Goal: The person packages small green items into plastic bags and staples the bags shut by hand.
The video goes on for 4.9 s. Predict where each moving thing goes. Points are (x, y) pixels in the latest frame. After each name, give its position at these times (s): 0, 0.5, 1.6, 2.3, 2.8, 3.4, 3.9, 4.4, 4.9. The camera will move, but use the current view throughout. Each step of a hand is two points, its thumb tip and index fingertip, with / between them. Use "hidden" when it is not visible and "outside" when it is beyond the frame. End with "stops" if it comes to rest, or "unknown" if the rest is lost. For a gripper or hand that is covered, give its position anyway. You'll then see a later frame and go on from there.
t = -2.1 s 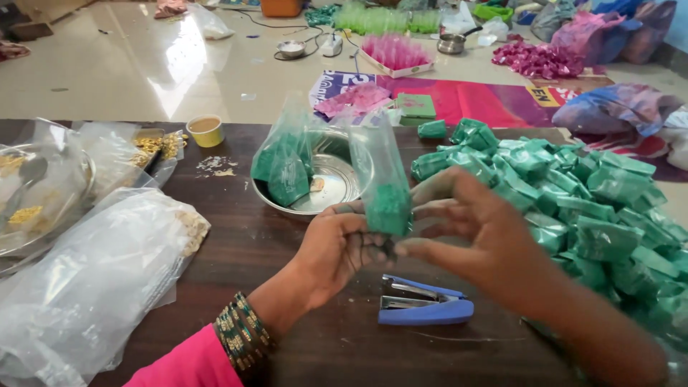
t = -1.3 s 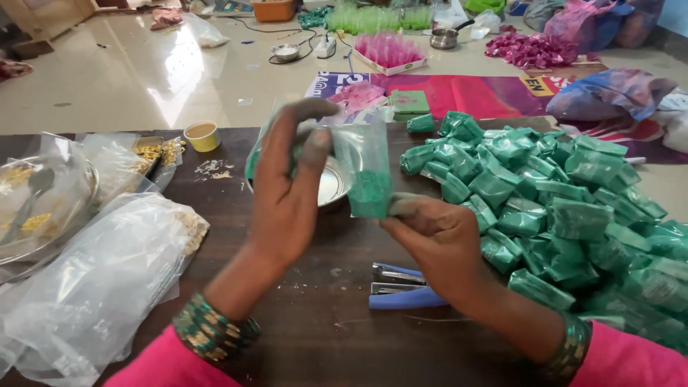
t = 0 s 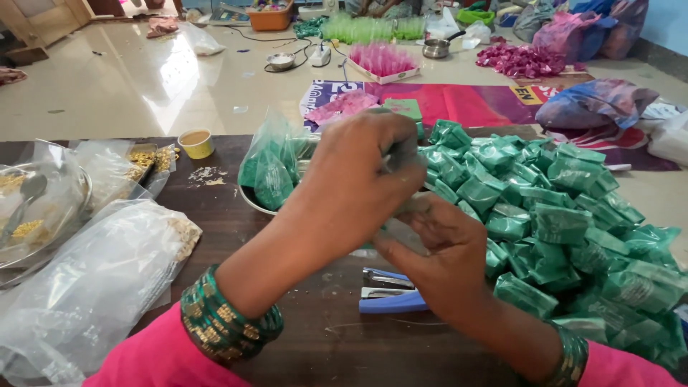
clear plastic bag of green powder: (389, 210) (406, 192) (389, 198) (394, 217) (385, 224) (389, 226) stops
left hand: (413, 164)/(389, 164) (383, 169)/(348, 143) (379, 209)/(360, 193) (381, 211)/(375, 197) (374, 206)/(369, 193) (387, 214)/(368, 214) (385, 222)/(360, 220) (388, 230)/(375, 222) (380, 220)/(365, 215)
right hand: (379, 238)/(384, 207) (419, 195)/(421, 187) (407, 201)/(407, 202) (407, 203)/(403, 191) (403, 211)/(407, 207) (399, 217)/(409, 216) (434, 186)/(441, 151) (409, 235)/(410, 179) (440, 209)/(438, 160)

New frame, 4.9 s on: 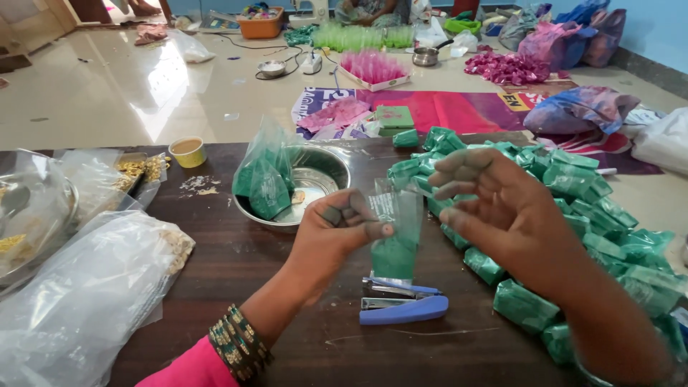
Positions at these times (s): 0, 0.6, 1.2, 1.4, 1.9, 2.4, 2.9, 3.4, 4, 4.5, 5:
clear plastic bag of green powder: (396, 239) (404, 257) (402, 269) (392, 245) (395, 242) (408, 223) (403, 231) (424, 206) (423, 214) (428, 220) (420, 222)
left hand: (385, 229)/(370, 224) (396, 250)/(377, 242) (394, 259)/(385, 248) (386, 237)/(376, 229) (383, 228)/(373, 217) (402, 245)/(399, 224) (390, 219)/(382, 217) (406, 249)/(393, 229) (415, 257)/(400, 244) (409, 256)/(405, 232) (406, 250)/(403, 221)
right hand: (449, 218)/(445, 168) (423, 231)/(422, 211) (433, 232)/(440, 213) (439, 209)/(444, 192) (410, 231)/(413, 217) (428, 210)/(440, 165) (423, 212)/(421, 197) (456, 187)/(454, 174) (446, 198)/(443, 183) (446, 201)/(445, 186) (438, 206)/(435, 191)

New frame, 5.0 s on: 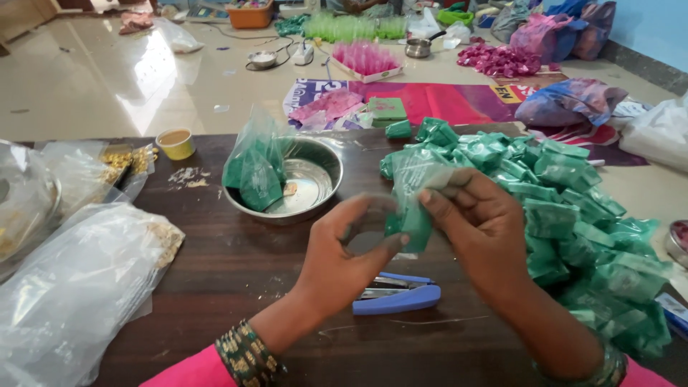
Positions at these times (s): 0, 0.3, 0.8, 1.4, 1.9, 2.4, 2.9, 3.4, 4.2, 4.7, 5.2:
clear plastic bag of green powder: (413, 213) (389, 231) (377, 236) (386, 236) (384, 248) (392, 241) (379, 254) (386, 245) (397, 230) (392, 239) (396, 236)
left hand: (400, 241)/(396, 212) (389, 219)/(382, 210) (380, 221)/(372, 224) (378, 214)/(378, 204) (366, 210)/(379, 204) (381, 221)/(383, 192) (367, 210)/(377, 205) (371, 217)/(387, 209) (351, 207)/(360, 192) (354, 204)/(364, 190) (391, 224)/(393, 214)
right hand: (430, 197)/(428, 181) (405, 218)/(402, 206) (401, 218)/(398, 209) (409, 208)/(405, 197) (416, 217)/(401, 208) (411, 216)/(405, 193) (414, 224)/(397, 214) (406, 221)/(398, 210) (404, 217)/(405, 207) (401, 222)/(402, 212) (412, 215)/(410, 208)

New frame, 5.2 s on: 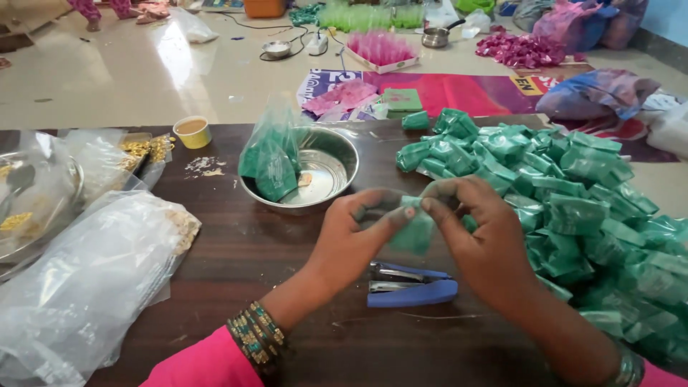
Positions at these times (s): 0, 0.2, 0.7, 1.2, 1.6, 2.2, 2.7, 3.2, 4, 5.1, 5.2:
clear plastic bag of green powder: (412, 228) (404, 240) (405, 240) (404, 231) (417, 232) (412, 234) (406, 237) (401, 235) (406, 226) (399, 231) (401, 224)
left hand: (407, 215)/(408, 205) (401, 213)/(408, 209) (389, 205)/(402, 206) (397, 210)/(405, 208) (398, 209)/(405, 218) (393, 212)/(401, 220) (383, 207)/(398, 208) (398, 208)/(405, 212) (393, 206)/(395, 201) (374, 195)/(377, 191) (374, 198)/(378, 193)
right hand: (429, 207)/(427, 200) (422, 209)/(420, 203) (430, 215)/(415, 207) (440, 209)/(418, 191) (433, 203)/(425, 190) (429, 212)/(422, 199) (429, 232)/(412, 213) (433, 233)/(415, 209) (423, 221)/(419, 207) (415, 233)/(414, 222) (416, 230)/(416, 219)

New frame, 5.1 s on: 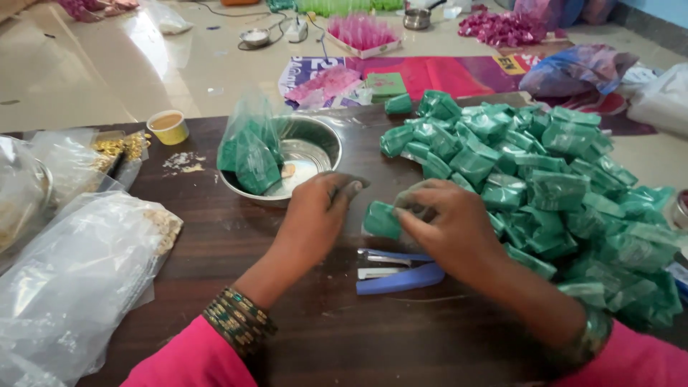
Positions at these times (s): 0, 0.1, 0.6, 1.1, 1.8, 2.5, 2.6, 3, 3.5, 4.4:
clear plastic bag of green powder: (384, 220) (386, 213) (377, 214) (380, 206) (382, 207) (370, 190) (366, 192) (359, 200) (338, 189) (358, 196)
blue stapler: (400, 274) (400, 274) (400, 274) (400, 274) (400, 274) (400, 274) (400, 274) (400, 274) (385, 254) (391, 228)
left hand: (357, 185)/(360, 181) (358, 188)/(361, 183) (359, 199)/(368, 190) (377, 194)/(382, 186) (373, 195)/(377, 191) (380, 203)/(382, 173) (385, 194)/(382, 172) (367, 184)/(372, 184) (344, 174)/(351, 176) (375, 194)/(371, 187)
right hand: (400, 221)/(399, 210) (401, 218)/(400, 208) (398, 220)/(403, 205) (397, 205)/(397, 198) (400, 206)/(396, 196) (400, 199)/(394, 195) (394, 205)/(388, 199) (383, 214)/(381, 210) (378, 278)/(374, 239) (386, 252)/(370, 223)

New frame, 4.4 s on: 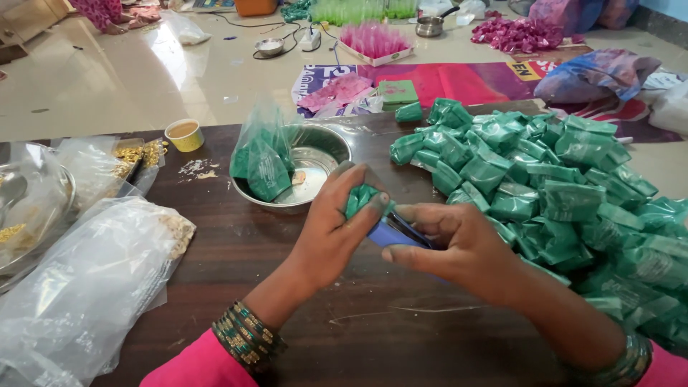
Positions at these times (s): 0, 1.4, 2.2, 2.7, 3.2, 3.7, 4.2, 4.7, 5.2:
clear plastic bag of green powder: (367, 202) (371, 198) (331, 197) (345, 216) (477, 113) hidden hidden hidden hidden
blue stapler: (400, 234) (416, 227) (389, 273) (395, 284) stops
clear plastic bag of green powder: hidden hidden hidden hidden hidden hidden (249, 155) (338, 135) (403, 222)
left hand: (383, 199)/(380, 192) (390, 222)/(382, 209) (310, 182)/(329, 171) (326, 195)/(349, 185) (345, 191)/(357, 190) (368, 216)/(369, 213) (366, 218)/(366, 208) (375, 227)/(375, 221) (359, 219)/(363, 214)
right hand: (394, 259)/(379, 228) (394, 234)/(398, 214) (379, 291)/(374, 236) (368, 262)/(387, 218) (498, 100)/(496, 93) (461, 113)/(466, 106) (274, 181)/(263, 162) (360, 104)/(365, 94) (418, 193)/(428, 184)

